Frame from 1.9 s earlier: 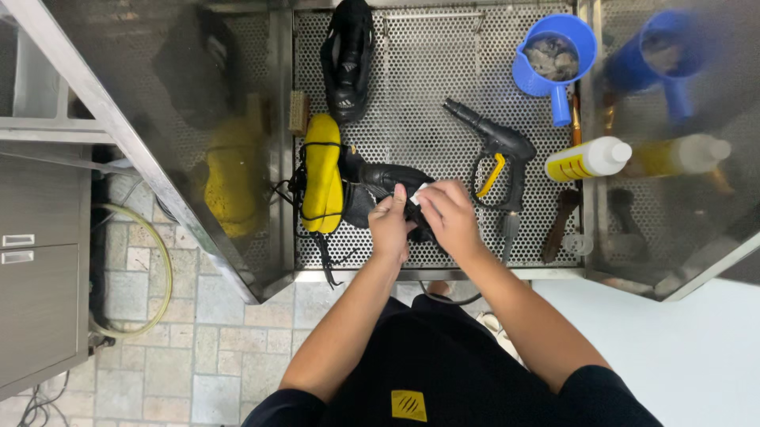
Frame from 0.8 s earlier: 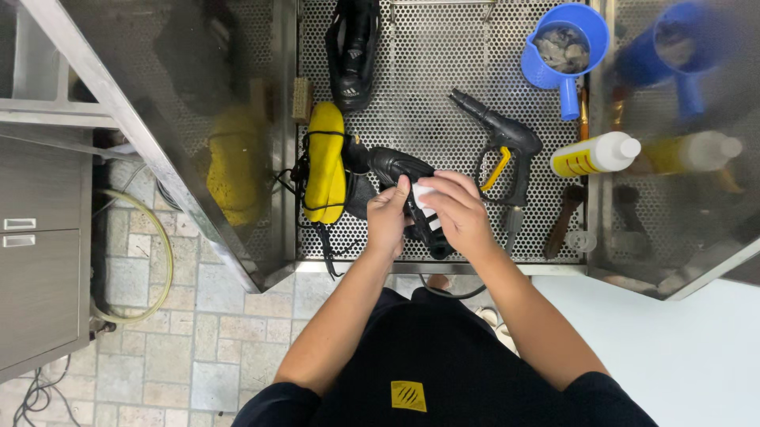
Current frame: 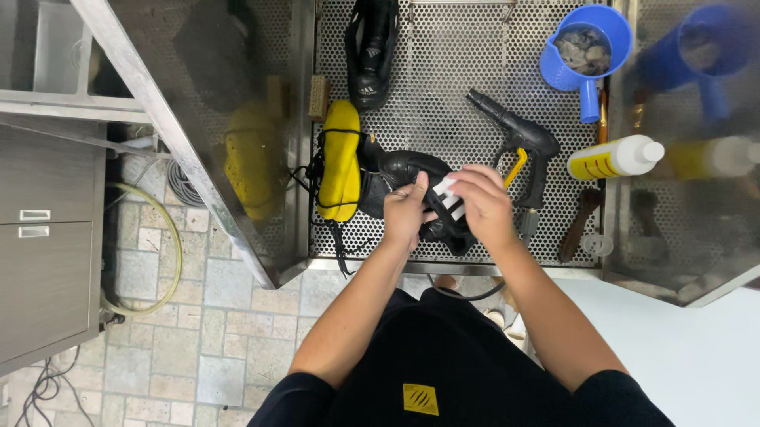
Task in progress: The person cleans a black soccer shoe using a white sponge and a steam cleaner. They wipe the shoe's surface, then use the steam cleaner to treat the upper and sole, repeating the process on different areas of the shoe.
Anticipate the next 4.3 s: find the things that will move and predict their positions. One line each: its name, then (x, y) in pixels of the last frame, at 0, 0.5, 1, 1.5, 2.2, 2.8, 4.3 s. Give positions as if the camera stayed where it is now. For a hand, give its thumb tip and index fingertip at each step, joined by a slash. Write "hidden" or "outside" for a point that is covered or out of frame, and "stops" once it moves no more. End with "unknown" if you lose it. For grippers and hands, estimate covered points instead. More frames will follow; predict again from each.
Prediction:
black soccer shoe with white stripes: (432, 198) (433, 196) (430, 186) (420, 182) (422, 182) (425, 184) (454, 161)
white sponge: (448, 185) (456, 182) (471, 179) (419, 174) (422, 168) (448, 178) (489, 201)
left hand: (423, 174)/(436, 189) (413, 172)/(426, 186) (424, 199)/(414, 164) (427, 202)/(418, 171) (423, 199)/(414, 168) (422, 195)/(416, 165) (447, 205)/(431, 138)
right hand: (459, 189)/(452, 185) (467, 190)/(457, 185) (472, 190)/(470, 183) (428, 192)/(420, 190) (432, 193)/(424, 190) (458, 186)/(450, 182) (463, 214)/(493, 182)

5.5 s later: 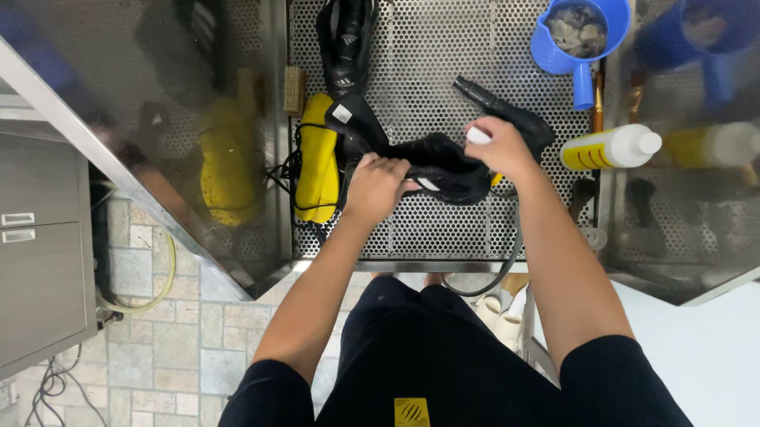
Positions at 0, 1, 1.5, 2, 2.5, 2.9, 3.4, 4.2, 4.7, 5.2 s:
white sponge: (479, 135) (419, 172) (433, 156) (408, 184) (427, 153) (429, 152) (415, 171) (449, 158) (433, 162) (420, 183)
left hand: (418, 184)/(405, 171) (400, 171)/(412, 171) stops
right hand: (465, 149)/(466, 129) (418, 187)/(418, 175) (431, 166)/(430, 158) (416, 192)/(411, 183) (430, 175)/(425, 166) (437, 169)/(429, 162) (431, 178)/(421, 175) (456, 169)/(452, 165) (442, 175)/(432, 172) (431, 186)/(429, 183)

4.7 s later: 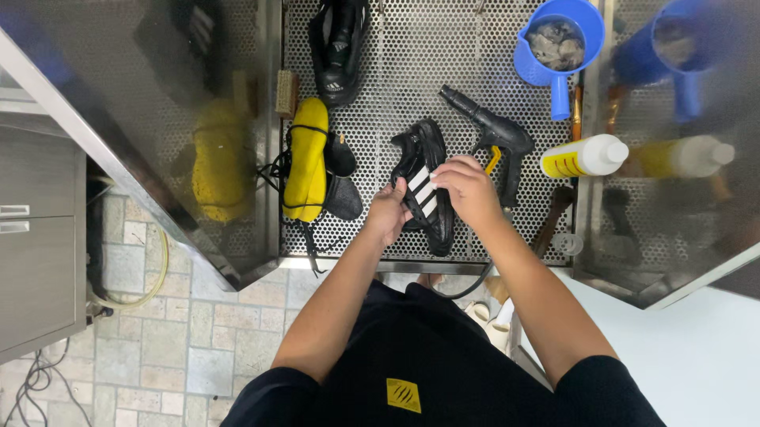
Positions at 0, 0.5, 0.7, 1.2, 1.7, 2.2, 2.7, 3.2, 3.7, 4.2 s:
black soccer shoe with white stripes: (425, 187) (425, 190) (426, 191) (425, 180) (426, 185) (427, 187) (403, 149) (397, 157) (393, 155) (395, 144)
white sponge: (435, 178) (421, 199) (432, 187) (417, 197) (428, 191) (470, 187) (541, 181) (544, 191) stops
black steam gun with yellow trigger: (503, 132) (503, 132) (503, 132) (503, 132) (503, 132) (503, 132) (503, 132) (510, 128) (543, 180) (442, 234)
left hand: (400, 180)/(411, 183) (400, 181)/(412, 184) (403, 183)/(413, 181) (405, 175)/(412, 183) (404, 175)/(415, 176) (405, 172)/(415, 173) (395, 178)/(409, 166) (375, 165)/(369, 147) (379, 161)/(382, 151) (387, 150)/(368, 123)
right hand: (442, 188)/(433, 185) (431, 199)/(429, 196) (434, 187)/(435, 185) (421, 200)/(423, 196) (431, 207)/(431, 202) (466, 191)/(472, 185) (535, 187)/(549, 179) (497, 190)/(517, 173) (563, 245)/(530, 215) (456, 263)/(455, 267)

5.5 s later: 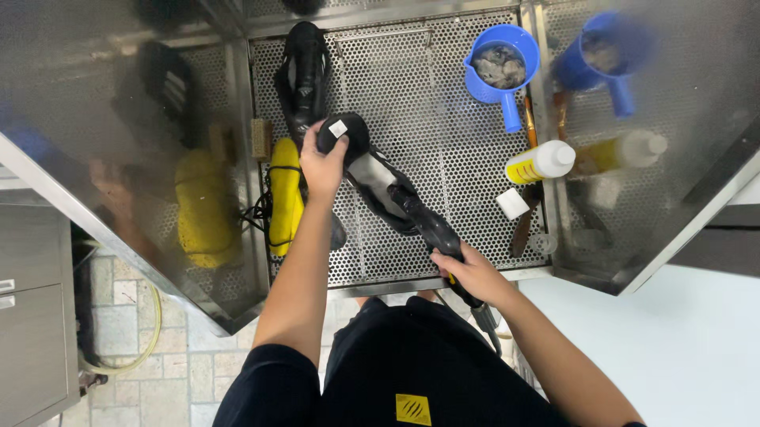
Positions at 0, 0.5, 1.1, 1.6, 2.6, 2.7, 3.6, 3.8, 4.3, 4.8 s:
black soccer shoe with white stripes: (373, 178) (378, 175) (378, 194) (371, 193) stops
black steam gun with yellow trigger: (436, 232) (447, 227) (445, 219) (429, 221) (431, 222) (430, 222) (422, 218) (422, 219) (428, 219) (419, 218)
left hand: (345, 135)/(321, 119) (387, 194)/(382, 193) (392, 218)/(384, 208) (338, 212)/(318, 161) (371, 229)/(391, 198) (373, 225)/(389, 197) (389, 232)/(406, 182) stops
right hand: (435, 257)/(434, 257) (437, 255)/(447, 260) (444, 254)/(453, 262) (437, 260)/(443, 269) (437, 256)/(441, 259) (437, 256)/(441, 258) (435, 255)/(443, 261) (436, 254)/(444, 260) (437, 251)/(440, 253) (431, 249)/(438, 256)

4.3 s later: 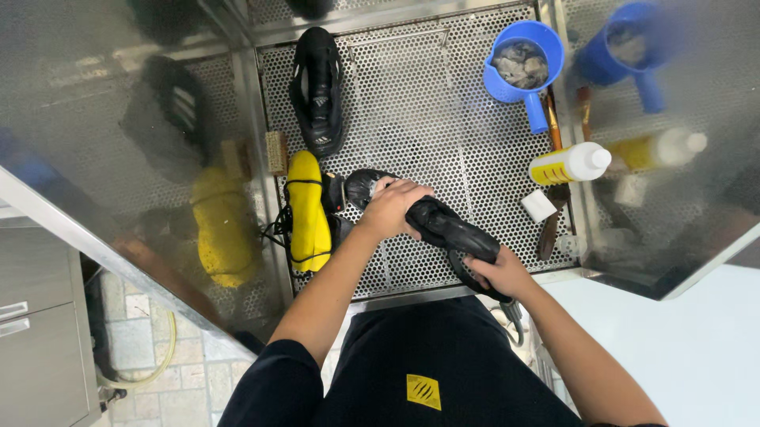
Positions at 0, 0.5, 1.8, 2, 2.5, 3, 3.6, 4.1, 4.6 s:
black soccer shoe with white stripes: (398, 205) (396, 204) (401, 202) (402, 206) (395, 206) (398, 209) (391, 198) (400, 193) (407, 155)
black steam gun with yellow trigger: (465, 236) (457, 235) (460, 227) (484, 224) (479, 211) (474, 214) (458, 207) (491, 216) (551, 210)
left hand: (417, 240)/(431, 195) (416, 240)/(431, 199) (418, 239)/(432, 195) (426, 232)/(429, 191) (423, 232)/(427, 185) (423, 237)/(429, 190) (416, 229)/(418, 179) (412, 220)/(411, 165) (407, 139)/(418, 143)
right hand: (467, 263)/(470, 265) (461, 261)/(468, 269) (471, 256)/(475, 257) (491, 252)/(507, 266) (489, 237)/(496, 242) (485, 242)/(492, 246) (472, 232)/(478, 237) (492, 244)/(494, 246) (537, 244)/(535, 236)

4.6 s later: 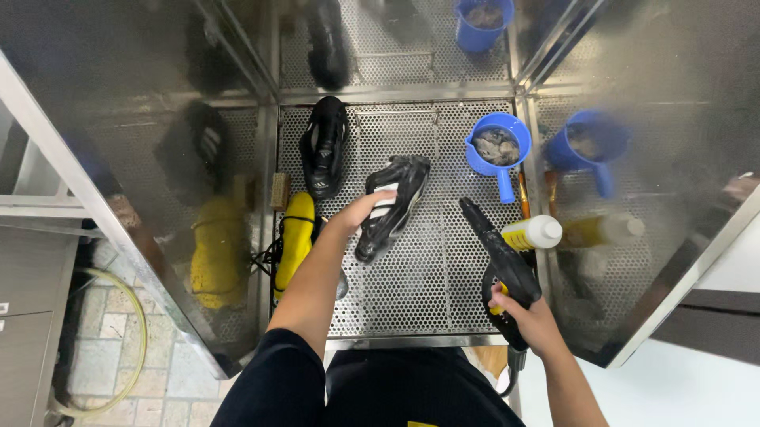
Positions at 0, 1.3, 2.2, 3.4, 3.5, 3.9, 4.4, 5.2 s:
black soccer shoe with white stripes: (392, 206) (409, 224) (416, 233) (411, 231) (412, 231) (412, 233) (411, 237) (412, 224)
black steam gun with yellow trigger: (511, 268) (493, 269) (472, 275) (438, 267) (439, 268) (436, 266) (469, 284) (506, 285)
left hand: (393, 192)/(403, 198) (407, 222)/(393, 197) (411, 235)/(403, 207) (413, 248)/(417, 209) (413, 248)/(415, 210) (413, 242)/(414, 208) (388, 239)/(407, 210) (412, 209)/(416, 198)
right hand: (497, 297)/(497, 291) (488, 298)/(482, 286) (470, 302)/(473, 311) (433, 294)/(443, 291) (434, 294)/(444, 291) (432, 291)/(446, 280) (466, 312)/(463, 304) (494, 308)/(491, 303)

